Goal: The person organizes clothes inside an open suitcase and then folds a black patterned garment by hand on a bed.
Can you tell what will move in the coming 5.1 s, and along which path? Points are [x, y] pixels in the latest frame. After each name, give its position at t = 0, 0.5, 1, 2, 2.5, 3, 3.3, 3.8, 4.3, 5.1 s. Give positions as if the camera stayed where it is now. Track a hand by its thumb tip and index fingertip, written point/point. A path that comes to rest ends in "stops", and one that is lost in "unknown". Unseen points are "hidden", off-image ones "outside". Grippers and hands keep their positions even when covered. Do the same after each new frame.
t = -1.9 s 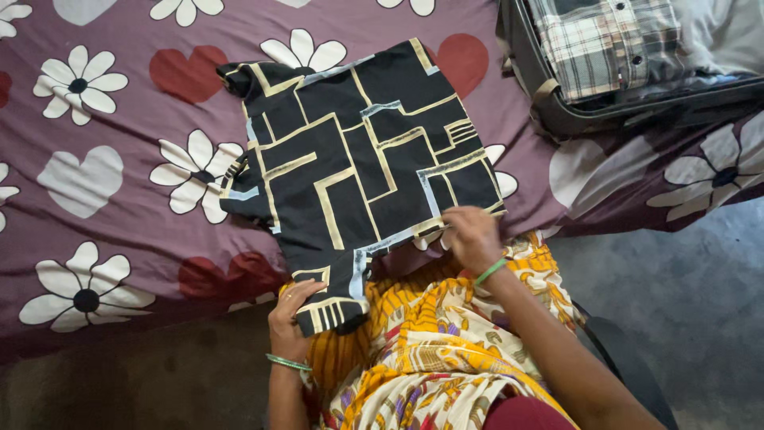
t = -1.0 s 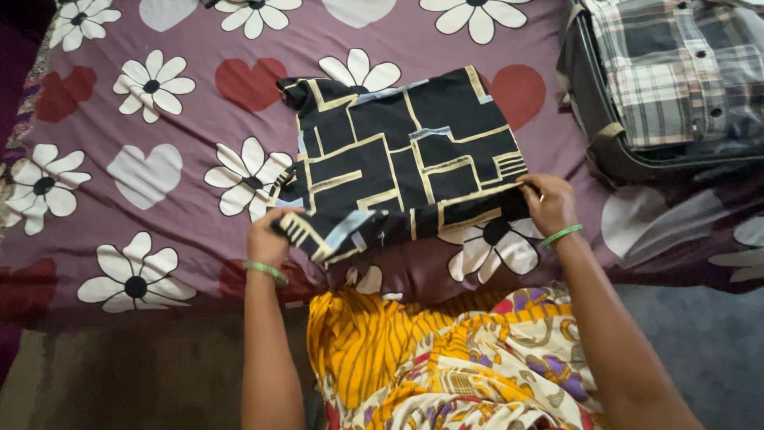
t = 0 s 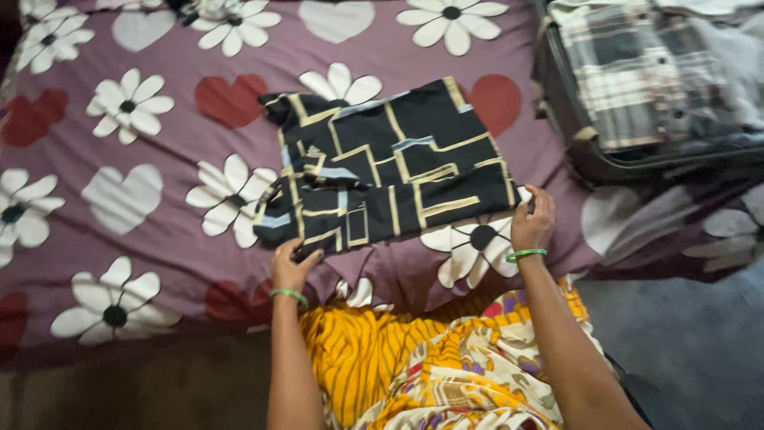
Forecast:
black patterned shirt: [388, 170] [381, 181] [385, 192] [392, 200] [389, 200] [398, 190] [392, 192] [382, 203] [394, 192] [391, 196]
left hand: [318, 253]/[301, 241] [296, 260]/[291, 260] [297, 286]/[290, 283] [344, 256]/[328, 232] [318, 264]/[298, 242] [395, 254]/[396, 228] [371, 254]/[362, 227] [332, 262]/[313, 239] [406, 252]/[396, 227] [328, 262]/[311, 241]
right hand: [523, 203]/[527, 186] [519, 211]/[512, 201] [532, 235]/[524, 226] [460, 228]/[467, 201] [495, 220]/[505, 193] [413, 248]/[409, 220] [438, 242]/[438, 217] [488, 227]/[491, 203] [409, 255]/[401, 229] [475, 208]/[475, 189]

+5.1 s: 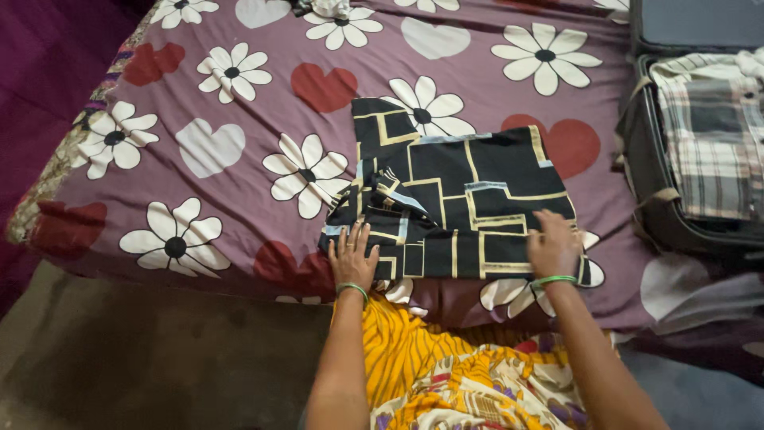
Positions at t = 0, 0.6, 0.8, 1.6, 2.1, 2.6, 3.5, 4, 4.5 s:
left hand: [377, 248]/[366, 225] [377, 251]/[364, 227] [379, 249]/[364, 226] [363, 255]/[358, 228] [371, 251]/[374, 240] [420, 233]/[428, 211] [437, 247]/[439, 220] stops
right hand: [534, 233]/[538, 215] [392, 197]/[394, 186] [399, 203]/[397, 197] [472, 231]/[465, 223] [470, 233]/[466, 215] [447, 237]/[448, 210] [440, 249]/[448, 224] [555, 245]/[569, 222] [445, 247]/[449, 221]

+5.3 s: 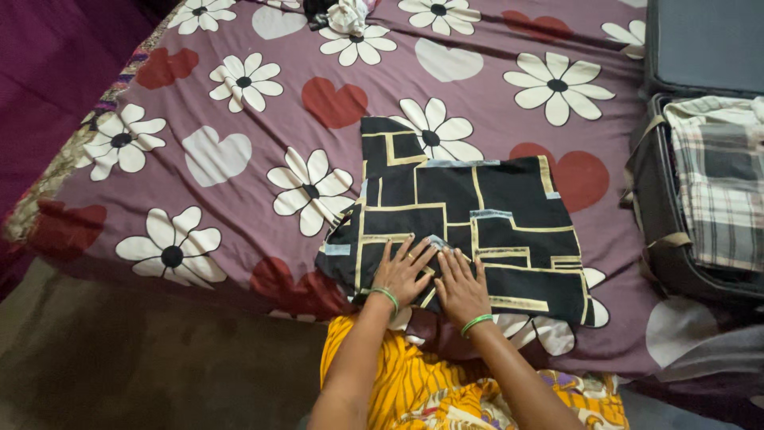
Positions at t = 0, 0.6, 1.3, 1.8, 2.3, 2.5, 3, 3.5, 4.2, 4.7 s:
black patterned shirt: [456, 229] [452, 229] [452, 225] [449, 221] [469, 245] [479, 246] [461, 249] [469, 249] [476, 255] [465, 254]
left hand: [431, 275]/[435, 248] [431, 278]/[435, 251] [431, 276]/[435, 248] [432, 275]/[437, 246] [435, 279]/[434, 255] [437, 278]/[432, 253] [431, 289]/[430, 261] [425, 292]/[426, 261] [417, 293]/[422, 259] [345, 291]/[355, 261]
right hand: [437, 281]/[443, 254] [447, 183]/[445, 175] [426, 144]/[433, 133] [404, 133]/[408, 111] [413, 246]/[403, 221] [438, 292]/[418, 264] [505, 215]/[489, 206] [560, 177]/[551, 171] [606, 234]/[596, 228] [609, 254]/[599, 247]

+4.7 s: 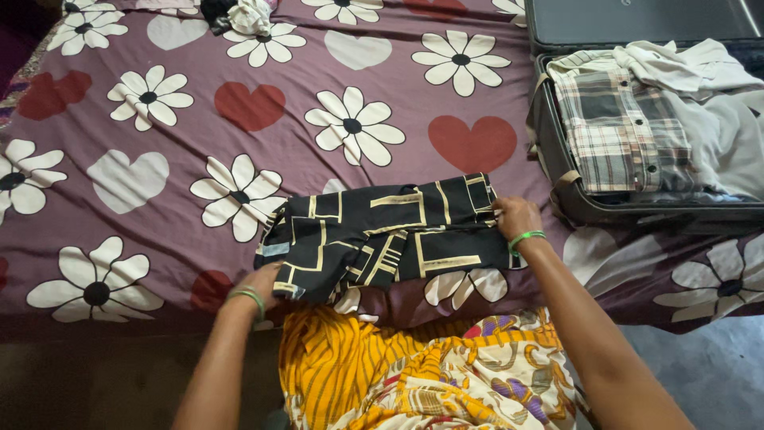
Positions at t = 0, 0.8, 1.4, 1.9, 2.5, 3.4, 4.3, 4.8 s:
black patterned shirt: [388, 236] [391, 241] [382, 244] [391, 252] [391, 238] [393, 240] [394, 236] [387, 235]
left hand: [284, 294]/[289, 264] [348, 229]/[334, 207] [298, 223]/[278, 211] [301, 219]/[299, 219] [392, 211]/[388, 190] [386, 232]/[377, 209] [392, 254]/[383, 228] [371, 259]/[369, 240]
right hand: [502, 212]/[495, 208] [442, 211]/[449, 188] [499, 187]/[504, 180] [488, 194]/[491, 193] [398, 216]/[397, 196] [441, 219]/[449, 195] [454, 239]/[461, 219] [471, 243]/[478, 223]

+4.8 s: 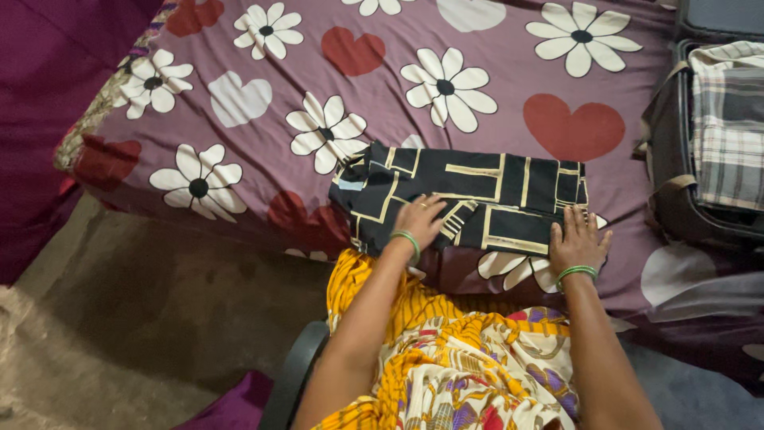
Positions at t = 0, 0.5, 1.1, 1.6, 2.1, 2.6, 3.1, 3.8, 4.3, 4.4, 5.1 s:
black patterned shirt: [463, 201] [456, 198] [457, 199] [461, 201] [460, 201] [470, 212] [475, 217] [469, 209] [467, 207] [473, 210] [468, 216]
left hand: [442, 221]/[444, 202] [335, 231]/[331, 225] [347, 239]/[346, 240] [397, 178]/[399, 182] [383, 158]/[386, 149] [386, 190]/[381, 169] [371, 178]/[374, 175] [459, 205]/[453, 178] [457, 204]/[452, 176] [460, 205]/[455, 176] [453, 209]/[449, 182]
right hand: [556, 225]/[569, 206] [548, 224]/[560, 205] [551, 223]/[562, 204] [552, 227]/[563, 209] [552, 228]/[562, 209] [453, 208]/[434, 185] [457, 237]/[453, 227] [509, 202]/[518, 179] [514, 186]/[532, 162] [490, 196]/[503, 170] [479, 207]/[481, 180]

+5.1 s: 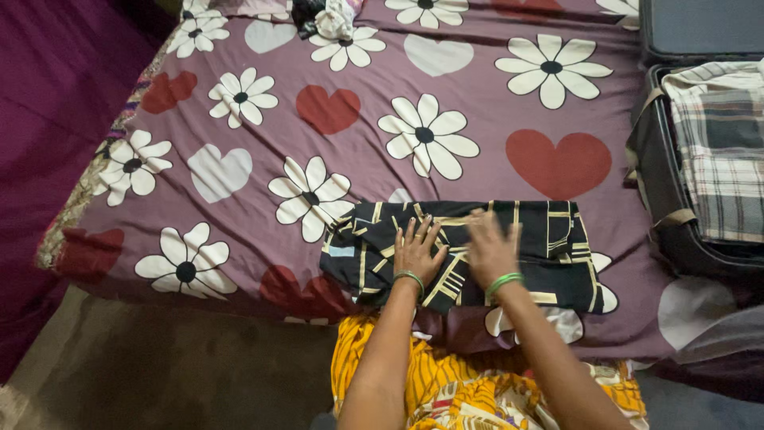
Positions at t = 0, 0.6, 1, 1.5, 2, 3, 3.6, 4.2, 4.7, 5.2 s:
black patterned shirt: [461, 254] [464, 251] [465, 251] [464, 249] [454, 247] [450, 249] [451, 245] [448, 247] [456, 238] [453, 242]
left hand: [445, 248]/[437, 222] [408, 236]/[399, 211] [381, 233]/[367, 210] [437, 249]/[429, 226] [439, 250]/[431, 226] [436, 252]/[429, 228] [433, 250]/[427, 226] [443, 251]/[433, 224] [492, 271]/[483, 238] [487, 274]/[478, 241]
right hand: [471, 244]/[469, 217] [440, 254]/[440, 232] [439, 255]/[438, 232] [450, 252]/[452, 228] [548, 225]/[562, 201] [554, 216]/[573, 195] [498, 251]/[510, 226] [551, 248]/[570, 223] [552, 266]/[561, 243] [552, 269]/[559, 248]

